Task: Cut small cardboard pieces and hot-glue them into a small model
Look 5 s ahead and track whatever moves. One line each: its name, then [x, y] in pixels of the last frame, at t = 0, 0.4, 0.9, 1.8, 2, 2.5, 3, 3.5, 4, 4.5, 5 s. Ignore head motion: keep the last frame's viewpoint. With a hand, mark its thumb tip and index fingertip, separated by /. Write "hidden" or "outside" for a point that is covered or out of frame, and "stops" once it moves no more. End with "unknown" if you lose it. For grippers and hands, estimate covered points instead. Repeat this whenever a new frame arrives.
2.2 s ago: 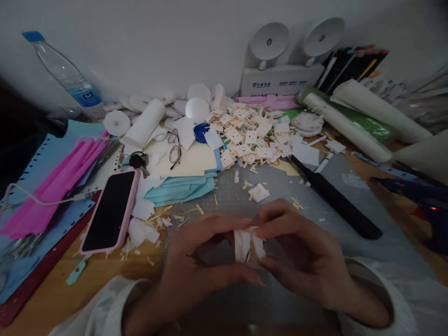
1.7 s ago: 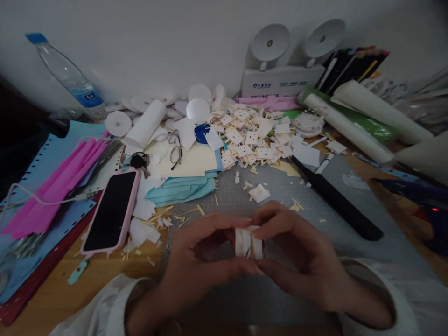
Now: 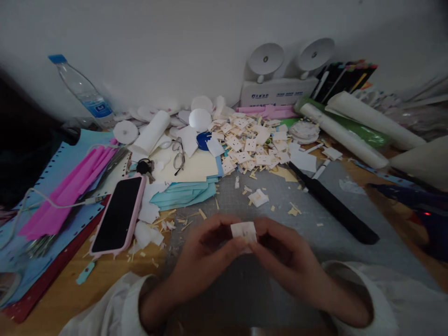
small white square cardboard model: [244, 235] [220, 218] [244, 231] stops
thin yellow cardboard strip: hidden hidden hidden [213, 224] [213, 224] [213, 224] [213, 224] [236, 220] [265, 214] hidden hidden
left hand: [248, 240]/[246, 231] [221, 227]/[217, 205] [244, 230]/[250, 219] [216, 233]/[215, 220] [217, 232]/[215, 229] [198, 223]/[203, 220] [204, 228]/[207, 214] [199, 221]/[202, 217] [209, 209]/[206, 203] [229, 229]/[230, 221] [226, 228]/[228, 219]
right hand: [251, 242]/[255, 252] [292, 196]/[288, 210] [365, 231]/[360, 246] [250, 234]/[240, 228] [253, 227]/[240, 221] [251, 239]/[240, 234] [217, 228]/[221, 233] [247, 220]/[245, 226] [273, 221]/[276, 225] [256, 237]/[253, 241] [270, 221]/[266, 221]

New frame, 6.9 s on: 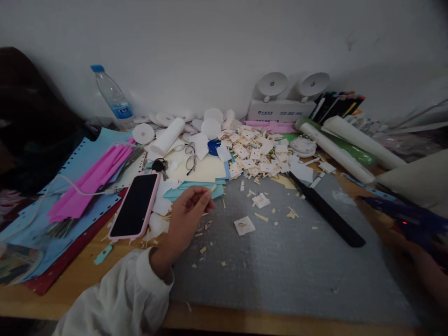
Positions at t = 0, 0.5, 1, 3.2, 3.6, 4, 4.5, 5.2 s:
small white square cardboard model: [244, 226] [244, 226] [244, 226] [244, 226] [244, 226] [248, 223] [257, 234] [261, 238]
thin yellow cardboard strip: [213, 189] [227, 203] [232, 208] [234, 207] [233, 209] [234, 212] [248, 227] [253, 232]
blue hot glue gun: hidden hidden [308, 222] hidden [390, 214] stops
left hand: [212, 193]/[212, 195] [226, 205]/[225, 209] [231, 208]/[229, 213] [231, 212]/[228, 212] [231, 210]/[227, 211] [230, 213]/[228, 211] [241, 232]/[250, 229] [246, 237]/[262, 237]

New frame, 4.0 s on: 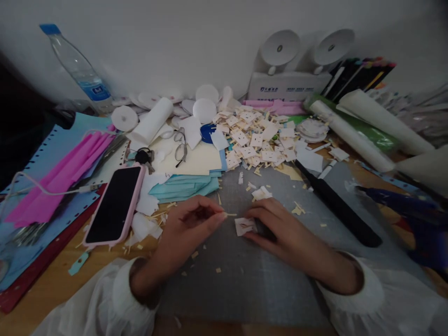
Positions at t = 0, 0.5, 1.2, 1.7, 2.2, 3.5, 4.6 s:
small white square cardboard model: [246, 226] [255, 247] [261, 254] [258, 254] [253, 257] [237, 224] [238, 222]
thin yellow cardboard strip: [230, 215] [246, 237] [252, 245] [242, 250] [237, 257] [231, 224] [229, 224]
left hand: [224, 216]/[221, 214] [237, 242]/[249, 242] [243, 250]/[264, 254] [239, 256]/[248, 230] [248, 262]/[246, 255] [235, 234]/[233, 217] [214, 229]/[228, 222]
right hand: [247, 233]/[244, 221] [256, 257]/[251, 237] [259, 266]/[255, 243] [258, 267]/[256, 245] [254, 270]/[255, 255] [273, 219]/[265, 211] [268, 217]/[264, 218]

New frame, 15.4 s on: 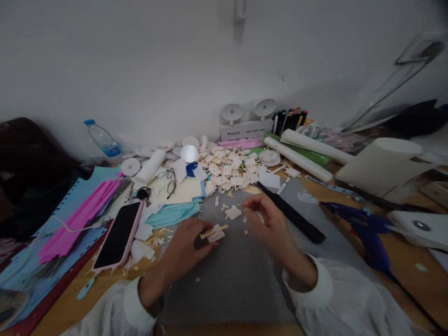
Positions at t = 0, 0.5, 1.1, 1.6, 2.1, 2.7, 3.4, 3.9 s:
small white square cardboard model: [216, 233] [220, 236] [224, 238] [217, 240] stops
thin yellow cardboard strip: [207, 234] [213, 239] [214, 241] [209, 245] [206, 241] [206, 241] [206, 241] hidden
thin yellow cardboard strip: [223, 228] [227, 229] [233, 236] [227, 235] [223, 236] [223, 236] [223, 236] hidden
left hand: [215, 242]/[213, 229] [218, 249]/[216, 230] [214, 248]/[221, 231] [210, 248]/[214, 235] [183, 228]/[189, 226] [181, 230]/[190, 240] [183, 239]/[187, 246] [204, 232]/[206, 233]
right hand: [247, 209]/[245, 206] [261, 206]/[259, 204] [226, 243]/[227, 225] [231, 230]/[230, 221] [289, 229]/[286, 225] [240, 203]/[238, 198] [242, 203]/[239, 203] [219, 242]/[210, 232]

